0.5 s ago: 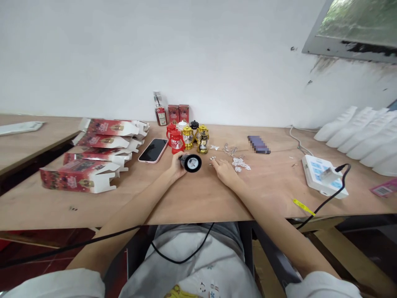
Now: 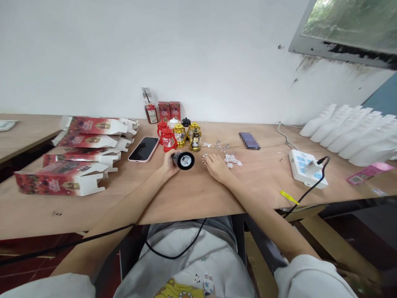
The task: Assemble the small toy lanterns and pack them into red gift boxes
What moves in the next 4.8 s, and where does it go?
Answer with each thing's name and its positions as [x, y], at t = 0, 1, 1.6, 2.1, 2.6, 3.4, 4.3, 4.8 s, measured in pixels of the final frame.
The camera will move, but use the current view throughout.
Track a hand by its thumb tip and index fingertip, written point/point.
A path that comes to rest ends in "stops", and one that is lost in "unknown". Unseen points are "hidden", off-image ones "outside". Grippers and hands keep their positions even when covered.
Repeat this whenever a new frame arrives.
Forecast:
right hand: [207, 162]/[203, 162] [196, 161]/[194, 159] [204, 160]/[201, 155] [204, 161]/[198, 155] [201, 155]/[201, 153] [197, 157]/[197, 156] [205, 160]/[204, 159] [202, 155]/[201, 155]

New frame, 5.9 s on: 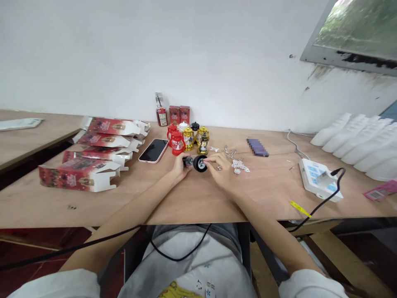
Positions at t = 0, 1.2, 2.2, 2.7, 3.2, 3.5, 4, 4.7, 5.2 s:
black toy lantern: [197, 163] [204, 160] [205, 162] [193, 156] [194, 156] [195, 157] stops
left hand: [189, 156]/[190, 155] [178, 146]/[174, 145] [202, 172]/[206, 156] [197, 161]/[196, 152] [198, 162]/[196, 153] stops
right hand: [207, 161]/[205, 163] [201, 167]/[213, 156] [200, 170]/[210, 154] [210, 160]/[216, 153] [209, 162]/[213, 157] [208, 159]/[207, 158] [206, 157]/[207, 158] [227, 145]/[224, 148] [217, 156]/[214, 151]

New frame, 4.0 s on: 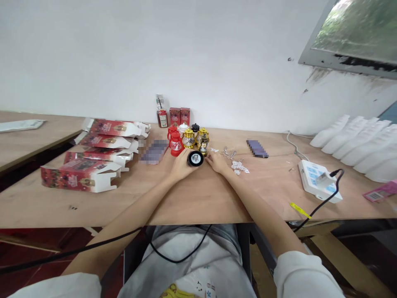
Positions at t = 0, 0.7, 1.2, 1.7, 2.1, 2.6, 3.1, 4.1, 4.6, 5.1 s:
right hand: [206, 158]/[207, 159] [227, 146]/[224, 149] [217, 157]/[214, 152] [211, 159]/[212, 154] [221, 151]/[220, 152] [228, 159]/[227, 156] [219, 154]/[216, 152] [198, 161]/[197, 162] stops

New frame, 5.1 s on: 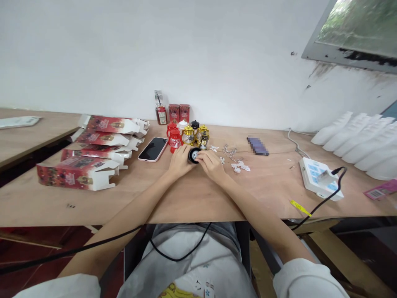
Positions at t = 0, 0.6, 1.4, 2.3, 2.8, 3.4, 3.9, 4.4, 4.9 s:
left hand: [197, 160]/[196, 151] [194, 160]/[197, 150] [188, 156]/[174, 136] [198, 163]/[197, 152] [198, 164]/[198, 154] stops
right hand: [198, 159]/[196, 161] [195, 161]/[198, 150] [195, 160]/[203, 153] [197, 159]/[199, 153] [196, 160]/[198, 153] [196, 162]/[200, 154] [215, 150]/[212, 147] [218, 154]/[214, 150] [220, 157]/[214, 152]

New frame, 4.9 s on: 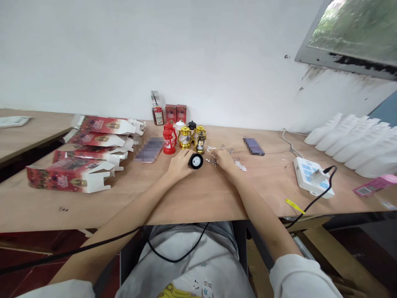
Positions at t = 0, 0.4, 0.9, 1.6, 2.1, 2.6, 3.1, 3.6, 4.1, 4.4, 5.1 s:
black toy lantern: [195, 161] [196, 161] [196, 161] [196, 159] [195, 159] [195, 160] [194, 157] [178, 145] [174, 145] [184, 146] [181, 148]
white battery cover: [196, 161] [197, 161] [197, 161] [196, 159] [195, 159] [196, 160] [195, 157] [179, 143] [176, 141] [186, 145] [184, 145]
small white plastic tab: hidden hidden hidden hidden hidden [209, 149] [199, 152] [200, 151] stops
left hand: [197, 166]/[197, 156] [197, 166]/[197, 156] [198, 166]/[197, 156] [197, 165]/[195, 155] [197, 165]/[195, 155] [197, 166]/[197, 152] [196, 163]/[195, 154] [183, 151]/[177, 141] [180, 149]/[173, 142] [187, 154]/[182, 142] [184, 153]/[181, 144]
right hand: [217, 157]/[211, 153] [216, 156]/[211, 152] [217, 157]/[212, 151] [219, 158]/[213, 155] [215, 156]/[212, 156] [206, 149]/[207, 147] [200, 153]/[200, 149] [200, 153]/[198, 151] [199, 153]/[199, 150] stops

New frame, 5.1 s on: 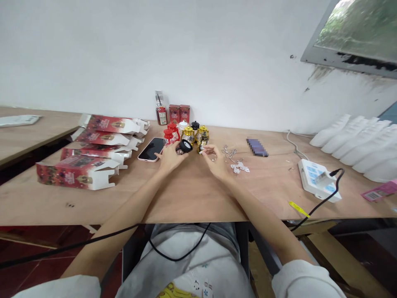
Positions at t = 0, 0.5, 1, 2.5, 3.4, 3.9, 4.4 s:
black toy lantern: [184, 147] [179, 146] [185, 147] [195, 156] stops
white battery cover: [187, 145] [187, 145] [188, 145] [198, 155] stops
left hand: [187, 153]/[184, 143] [185, 151]/[180, 146] [190, 155]/[185, 147] [199, 163]/[198, 153] stops

